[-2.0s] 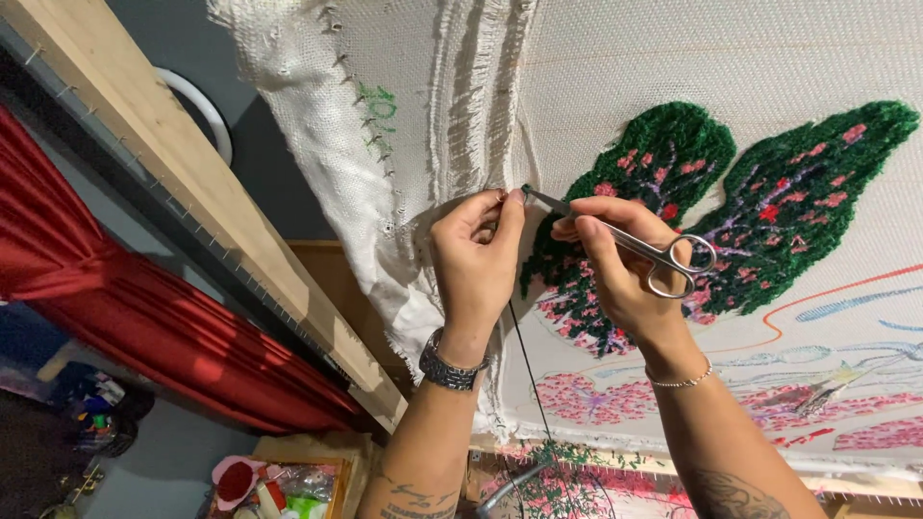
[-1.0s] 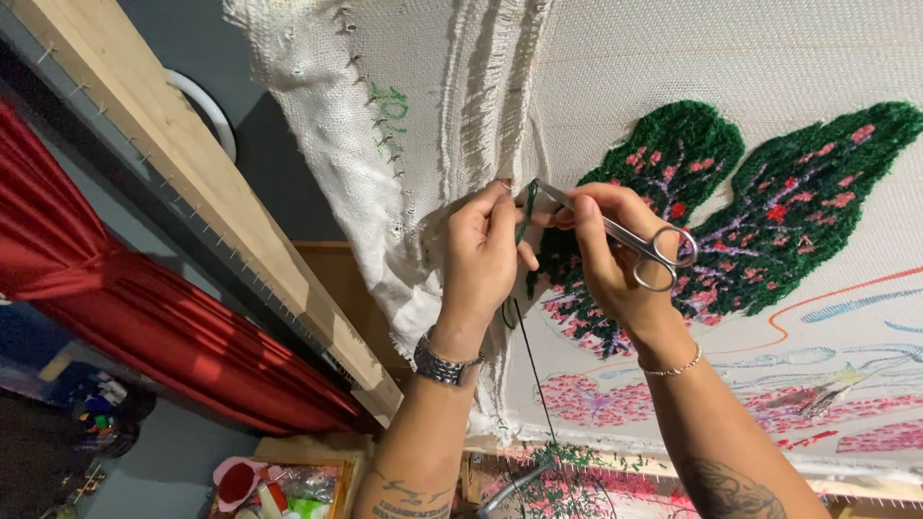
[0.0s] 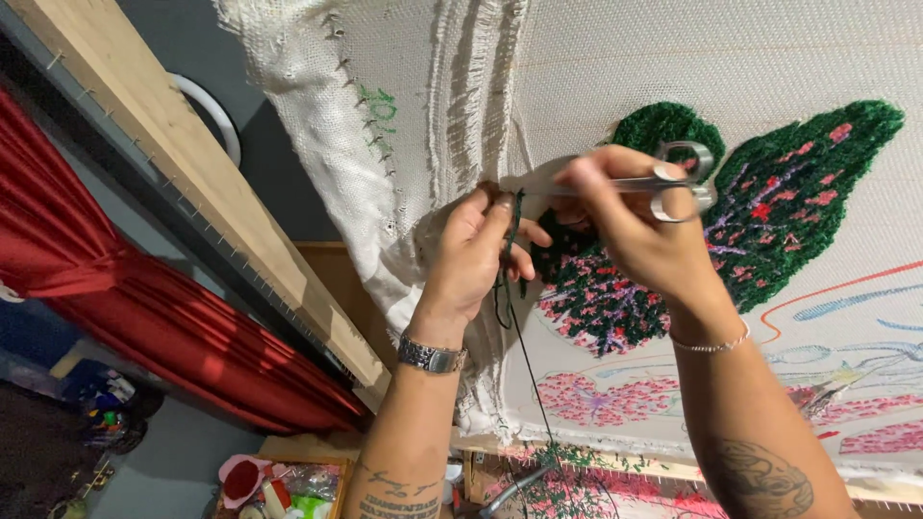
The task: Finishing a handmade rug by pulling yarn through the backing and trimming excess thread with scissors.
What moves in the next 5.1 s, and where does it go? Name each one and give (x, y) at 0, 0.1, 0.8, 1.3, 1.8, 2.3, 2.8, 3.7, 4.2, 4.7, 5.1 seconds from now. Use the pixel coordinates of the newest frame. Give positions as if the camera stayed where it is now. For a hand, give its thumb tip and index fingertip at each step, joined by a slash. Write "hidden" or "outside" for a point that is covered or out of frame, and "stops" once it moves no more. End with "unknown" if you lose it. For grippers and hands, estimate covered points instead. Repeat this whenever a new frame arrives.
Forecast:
silver metal scissors: (629, 185) (670, 191) (557, 206) (566, 193) (568, 192) (521, 232) (458, 326) (513, 268) (479, 257) (541, 262) (606, 192)
dark green yarn strand: (506, 257) (511, 259) (504, 271) (499, 278) (507, 297) (498, 264) (458, 231) (222, 162) (211, 235) (397, 308) (499, 270)
left hand: (504, 198)/(526, 203) (518, 201)/(526, 209) (485, 191)/(513, 201) (504, 192)/(514, 214) (510, 196)/(520, 208) (445, 223)/(457, 225) (481, 249)/(466, 200) (12, 209)/(25, 150) (21, 235)/(87, 258) (307, 226)/(332, 237) (498, 269)/(490, 269)
right hand: (569, 181)/(559, 191) (627, 160)/(592, 194) (516, 207)/(534, 186) (536, 200)/(538, 190) (536, 203)/(538, 196) (503, 220)/(506, 189) (432, 294)/(422, 270) (489, 242)/(492, 240) (464, 235)/(465, 177) (500, 259)/(496, 232) (572, 205)/(542, 210)

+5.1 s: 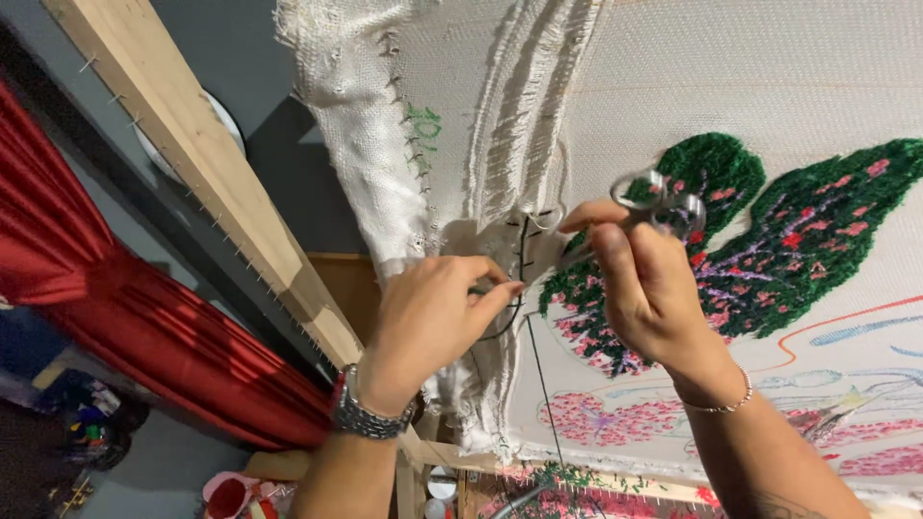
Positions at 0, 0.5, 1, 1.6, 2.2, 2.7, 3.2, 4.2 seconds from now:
silver metal scissors: (642, 215) (597, 250) (557, 253) (534, 246) (541, 267) (592, 255) (581, 241) (593, 240)
dark green yarn strand: (519, 288) (505, 274) (501, 260) (486, 285) (494, 281) (496, 280) (496, 281) (500, 274)
left hand: (520, 288)/(509, 286) (502, 250)/(494, 200) (499, 266)/(508, 223) (474, 224)/(469, 207) (479, 215)/(471, 199) (480, 216)/(475, 200) (486, 222)/(485, 207) (493, 227)/(491, 208)
right hand: (606, 226)/(572, 230) (560, 232)/(552, 224) (523, 229)/(522, 222) (504, 232)/(498, 203) (524, 253)/(513, 229) (577, 244)/(568, 238) (557, 228)/(554, 217) (569, 231)/(563, 220)

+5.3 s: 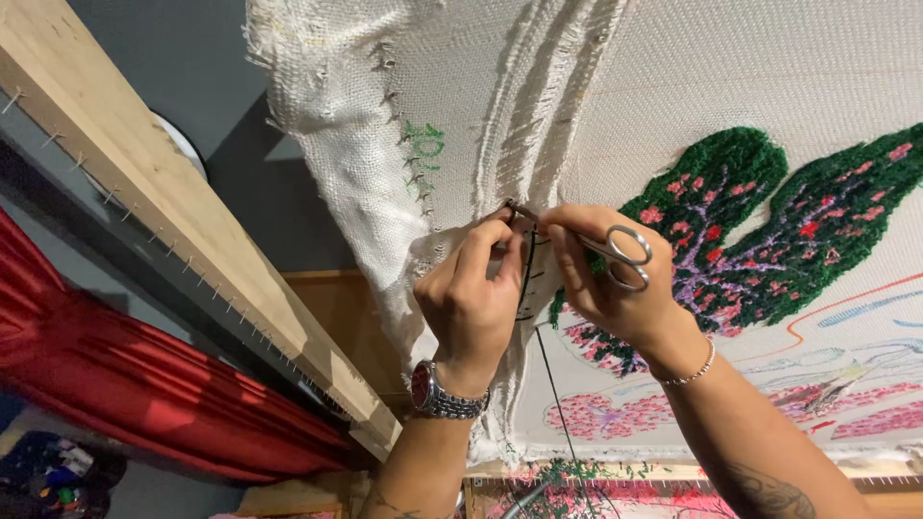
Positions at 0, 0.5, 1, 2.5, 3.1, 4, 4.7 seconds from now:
silver metal scissors: (588, 242) (624, 258) (623, 259) (631, 260) (591, 236) (705, 223) (731, 236)
left hand: (515, 235)/(505, 230) (516, 231)/(505, 229) (513, 223)/(496, 220) (322, 207)/(360, 176) (361, 176)/(383, 164) (410, 240)/(409, 217) (410, 224)/(402, 192)
right hand: (558, 227)/(554, 218) (593, 239)/(586, 231) (594, 239)/(587, 233) (602, 239)/(592, 233) (562, 225)/(556, 215) (685, 206)/(671, 210) (722, 226)/(721, 215)

